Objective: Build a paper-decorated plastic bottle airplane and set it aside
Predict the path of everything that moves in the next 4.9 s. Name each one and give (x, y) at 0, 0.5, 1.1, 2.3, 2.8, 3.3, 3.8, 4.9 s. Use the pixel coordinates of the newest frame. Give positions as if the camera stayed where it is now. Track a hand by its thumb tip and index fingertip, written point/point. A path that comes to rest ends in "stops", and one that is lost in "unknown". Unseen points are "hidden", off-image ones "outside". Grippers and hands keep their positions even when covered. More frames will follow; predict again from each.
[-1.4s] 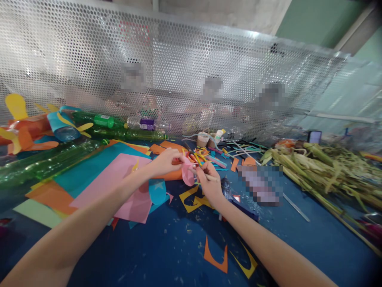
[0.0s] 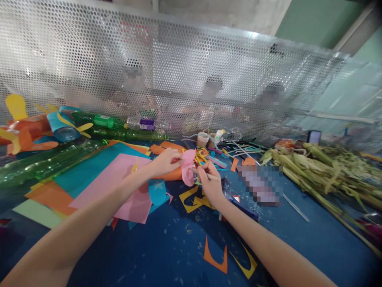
orange bottle airplane with blue wings and pink tail: (173, 171) (173, 171) (173, 172) (173, 172) (173, 171) (171, 171) (167, 170) (162, 171)
beige marker pen: (207, 175) (207, 175) (206, 176) (207, 175) (207, 175) (213, 180) (213, 180) (206, 185)
left hand: (182, 161)/(177, 165) (182, 161)/(177, 165) (182, 161)/(178, 164) (182, 161)/(177, 165) (183, 160)/(178, 165) (180, 149)/(183, 164) (173, 141)/(178, 148) (168, 170)/(167, 162)

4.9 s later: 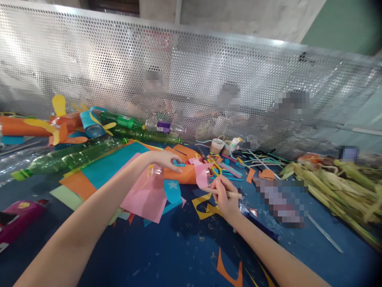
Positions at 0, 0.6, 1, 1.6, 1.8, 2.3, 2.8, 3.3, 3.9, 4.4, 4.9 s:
orange bottle airplane with blue wings and pink tail: (179, 174) (180, 175) (180, 175) (180, 175) (180, 175) (180, 175) (179, 174) (179, 173) (179, 170) (183, 170) (190, 162)
beige marker pen: (223, 193) (234, 195) (227, 178) (216, 177) (211, 172) (209, 174) (235, 164) hidden hidden hidden hidden
left hand: (183, 173)/(182, 166) (184, 149)/(188, 151) (190, 168)/(201, 156) (197, 177)/(206, 166) (198, 175)/(203, 165) (196, 176)/(202, 168) unknown
right hand: (216, 179)/(215, 192) (227, 180)/(223, 189) (228, 166)/(229, 176) (216, 169)/(220, 178) (219, 166)/(218, 174) (215, 169)/(216, 176) (240, 168)/(236, 165) (240, 176)/(231, 173) (229, 167)/(224, 166) (212, 175)/(207, 167) (217, 176)/(215, 158)

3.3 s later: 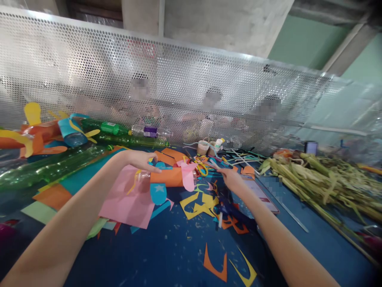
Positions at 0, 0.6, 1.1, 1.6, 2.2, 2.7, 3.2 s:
orange bottle airplane with blue wings and pink tail: (167, 176) (166, 174) (170, 173) (177, 165) (176, 164) (173, 168) (173, 167)
left hand: (160, 172)/(158, 163) (151, 181)/(166, 160) (155, 184)/(173, 157) (165, 174)/(178, 145) (165, 173)/(177, 146) (163, 179)/(176, 151) (162, 177)/(176, 149)
right hand: (224, 174)/(217, 172) (213, 167)/(209, 166) (197, 175)/(193, 168) (202, 176)/(200, 159) (204, 174)/(201, 159) (199, 175)/(197, 160) (200, 174)/(197, 161)

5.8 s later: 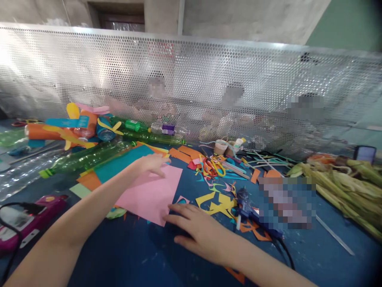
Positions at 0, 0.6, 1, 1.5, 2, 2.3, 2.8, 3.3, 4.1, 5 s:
pink paper sheet: (150, 192) (150, 193) (152, 193) (155, 196) (160, 197) (169, 196) (175, 196) (180, 190) stops
small yellow-green plastic bottle: (121, 147) (121, 147) (120, 148) (173, 158) (180, 157) stops
right hand: (177, 240)/(163, 217) (176, 229)/(169, 217) (178, 225)/(168, 214) (178, 223)/(166, 216) (178, 230)/(171, 219) (200, 214)/(195, 215) (205, 205)/(206, 209) (208, 201)/(208, 193) (206, 201)/(207, 199) (207, 202)/(206, 200)

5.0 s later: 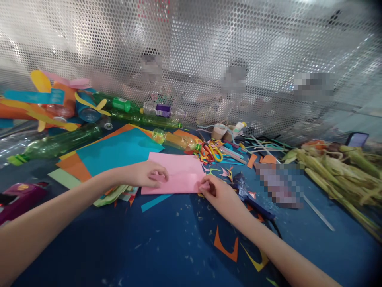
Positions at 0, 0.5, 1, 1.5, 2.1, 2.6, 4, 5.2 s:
left hand: (161, 185)/(167, 183) (159, 187)/(166, 185) (156, 198)/(163, 184) (154, 192)/(165, 178) (154, 191)/(160, 189) (155, 191)/(162, 187) (190, 234)/(182, 206) (185, 231)/(170, 205)
right hand: (203, 187)/(202, 185) (205, 186)/(205, 184) (209, 203)/(203, 192) (201, 191)/(205, 186) (202, 192)/(205, 186) (202, 191)/(204, 186) (189, 210)/(184, 202) (195, 206)/(191, 206)

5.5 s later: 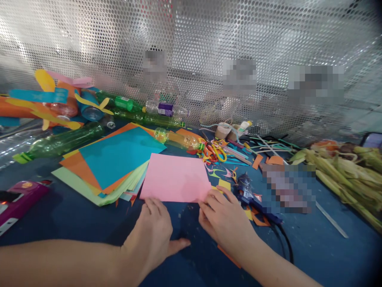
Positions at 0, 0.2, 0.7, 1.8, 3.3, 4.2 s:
pink paper sheet: (176, 179) (176, 179) (177, 179) (187, 185) stops
left hand: (183, 239)/(158, 202) (183, 237)/(154, 203) (180, 226)/(149, 215) (172, 205)/(176, 194) (171, 201)/(180, 190) (194, 233)/(203, 216)
right hand: (202, 208)/(199, 207) (206, 207)/(204, 209) (212, 206)/(214, 214) (206, 209)/(205, 202) (214, 206)/(214, 204) (214, 206)/(211, 193)

